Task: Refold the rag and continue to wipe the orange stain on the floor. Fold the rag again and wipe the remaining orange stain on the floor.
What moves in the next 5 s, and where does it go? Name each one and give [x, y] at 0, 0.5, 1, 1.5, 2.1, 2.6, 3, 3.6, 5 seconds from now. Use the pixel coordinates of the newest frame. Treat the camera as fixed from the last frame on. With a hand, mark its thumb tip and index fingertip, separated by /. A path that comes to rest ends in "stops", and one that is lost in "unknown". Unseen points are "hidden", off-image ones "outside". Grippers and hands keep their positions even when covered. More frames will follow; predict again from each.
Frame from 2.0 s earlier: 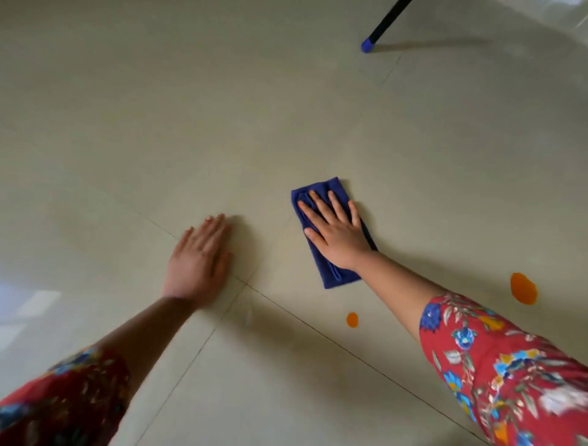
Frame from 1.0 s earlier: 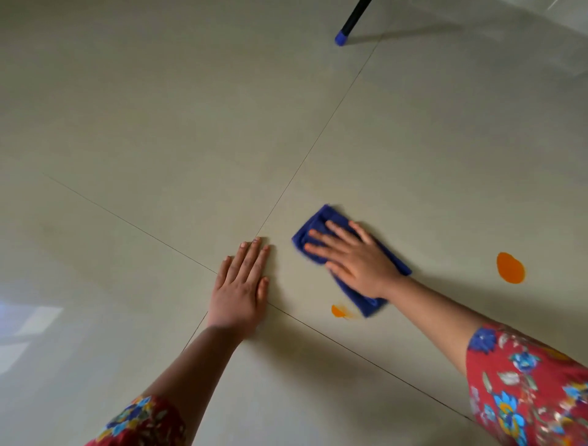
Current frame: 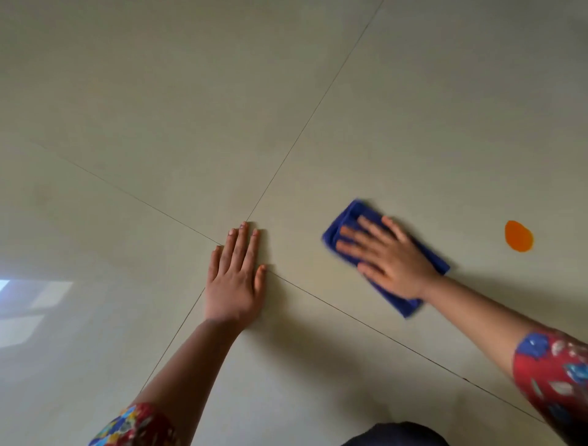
blue cloth rag: [384, 257] [407, 267] [452, 271] [401, 327] [438, 300] [401, 294] [413, 220] [373, 288] [369, 284]
left hand: [260, 264]/[252, 230] [276, 276]/[265, 238] [323, 291]/[318, 252] [342, 302]/[345, 280] [394, 270]/[393, 274] [356, 230]/[350, 244] [353, 189]/[357, 153] [320, 283]/[318, 273] [331, 288]/[328, 288]
right hand: [358, 263]/[338, 239] [381, 271]/[365, 244] [425, 261]/[420, 231] [395, 355]/[399, 346] [514, 235]/[481, 228] [451, 258]/[439, 257] [491, 215]/[521, 203] [422, 337]/[425, 322] [351, 264]/[341, 254]

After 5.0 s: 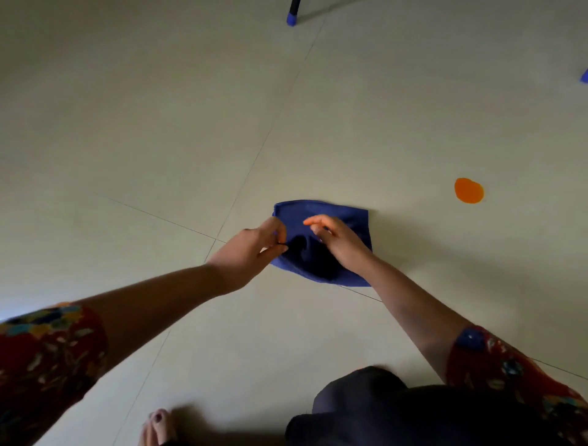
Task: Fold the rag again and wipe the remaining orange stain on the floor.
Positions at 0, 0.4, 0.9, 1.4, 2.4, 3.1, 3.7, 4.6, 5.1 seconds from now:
blue cloth rag: [322, 243] [308, 232] [306, 200] [317, 188] [312, 199] [324, 197] [358, 245] [395, 300] [465, 271]
left hand: [282, 244]/[279, 244] [265, 227]/[271, 221] [265, 142]/[279, 161] [224, 153]/[222, 157] [272, 146]/[280, 158] [295, 161]/[302, 168] [341, 196]/[360, 220] [335, 241]/[340, 234] [351, 246]/[364, 226]
right hand: [311, 233]/[304, 227] [352, 203]/[352, 204] [412, 161]/[373, 164] [438, 158]/[437, 145] [360, 165]/[359, 167] [367, 209]/[374, 206] [392, 211]/[385, 200] [432, 280]/[439, 269] [446, 265]/[454, 237]

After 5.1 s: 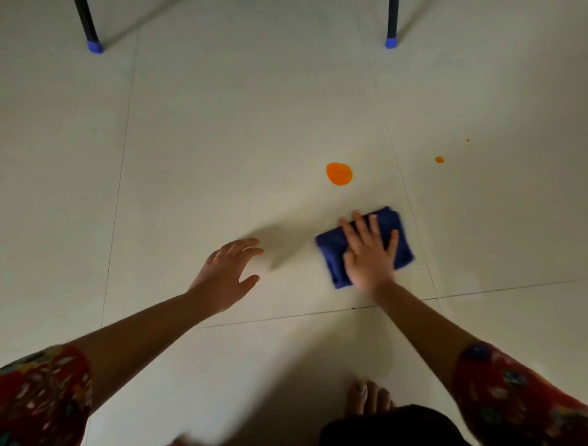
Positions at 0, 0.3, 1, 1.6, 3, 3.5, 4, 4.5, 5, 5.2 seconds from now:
blue cloth rag: [364, 246] [392, 265] [363, 251] [473, 224] [450, 152] [395, 177] [398, 177] [390, 166] [401, 166] [330, 192]
left hand: [257, 273]/[262, 247] [252, 248]/[261, 231] [286, 210]/[290, 183] [403, 214]/[406, 165] [411, 214]/[409, 154] [316, 184]/[308, 156] [293, 179]/[287, 155] [285, 175]/[285, 150] stops
right hand: [347, 248]/[345, 220] [380, 268]/[377, 243] [349, 256]/[337, 232] [462, 212]/[475, 195] [437, 144]/[439, 128] [380, 172]/[379, 155] [385, 179]/[380, 158] [373, 160]/[376, 142] [385, 159]/[389, 141] [316, 193]/[309, 170]

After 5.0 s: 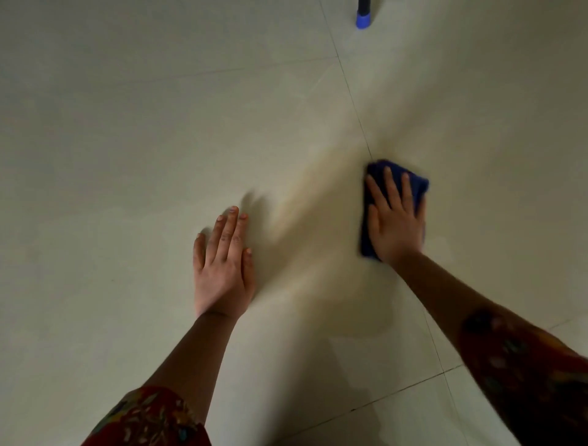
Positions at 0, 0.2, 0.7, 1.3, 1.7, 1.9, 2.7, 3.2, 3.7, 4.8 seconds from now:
blue cloth rag: [392, 211] [307, 260] [268, 202] [274, 168] [466, 165] [505, 219] [375, 286] [314, 306] [224, 308] [317, 311]
left hand: [244, 249]/[238, 214] [241, 249]/[237, 215] [238, 249]/[225, 215] [253, 252]/[245, 217] [364, 246]/[358, 206] [371, 254]/[364, 211] [266, 303]/[246, 263] [223, 336]/[191, 301] [157, 408]/[119, 378] [270, 393]/[246, 348]
right hand: [372, 204]/[373, 174] [290, 263]/[276, 232] [252, 203]/[236, 177] [255, 174]/[243, 150] [453, 153]/[465, 133] [494, 203]/[509, 185] [355, 290]/[343, 260] [297, 316]/[278, 290] [202, 326]/[180, 302] [294, 320]/[283, 288]

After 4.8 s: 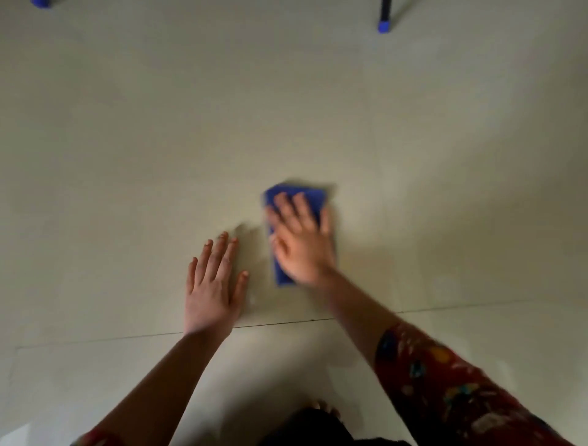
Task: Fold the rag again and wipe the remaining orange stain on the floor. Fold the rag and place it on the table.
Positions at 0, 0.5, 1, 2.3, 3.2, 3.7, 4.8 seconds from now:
blue cloth rag: [299, 234] [434, 277] [323, 254] hidden hidden hidden hidden
left hand: [244, 273]/[232, 239] [264, 291]/[258, 255] [201, 292]/[187, 261] unknown
right hand: [277, 234]/[273, 208] [414, 266]/[433, 246] [297, 259]/[304, 225] unknown

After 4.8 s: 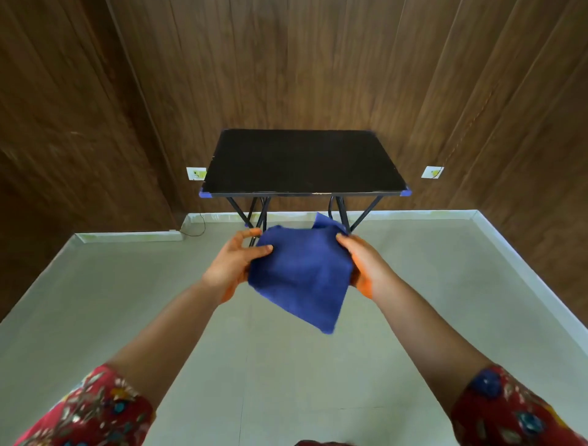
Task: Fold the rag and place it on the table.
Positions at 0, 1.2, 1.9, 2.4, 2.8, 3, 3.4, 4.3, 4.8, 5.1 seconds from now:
blue cloth rag: [303, 271] [300, 318] [280, 323] [278, 293] [278, 248] [282, 218] [296, 203] [309, 165] [298, 175] [283, 172]
left hand: [270, 247]/[264, 233] [270, 297]/[273, 301] [266, 314]/[266, 309] [269, 258]/[271, 268] [281, 235]/[283, 234] [283, 210]/[283, 205] [293, 179]/[293, 179] [289, 168]/[296, 152] [279, 159]/[287, 167] [273, 164]/[276, 161]
right hand: [333, 235]/[326, 233] [311, 300]/[306, 305] [303, 314]/[304, 313] [314, 276]/[294, 282] [305, 235]/[304, 227] [312, 207]/[313, 203] [312, 180]/[301, 192] [324, 166]/[319, 154] [314, 162]/[307, 167] [291, 169]/[292, 172]

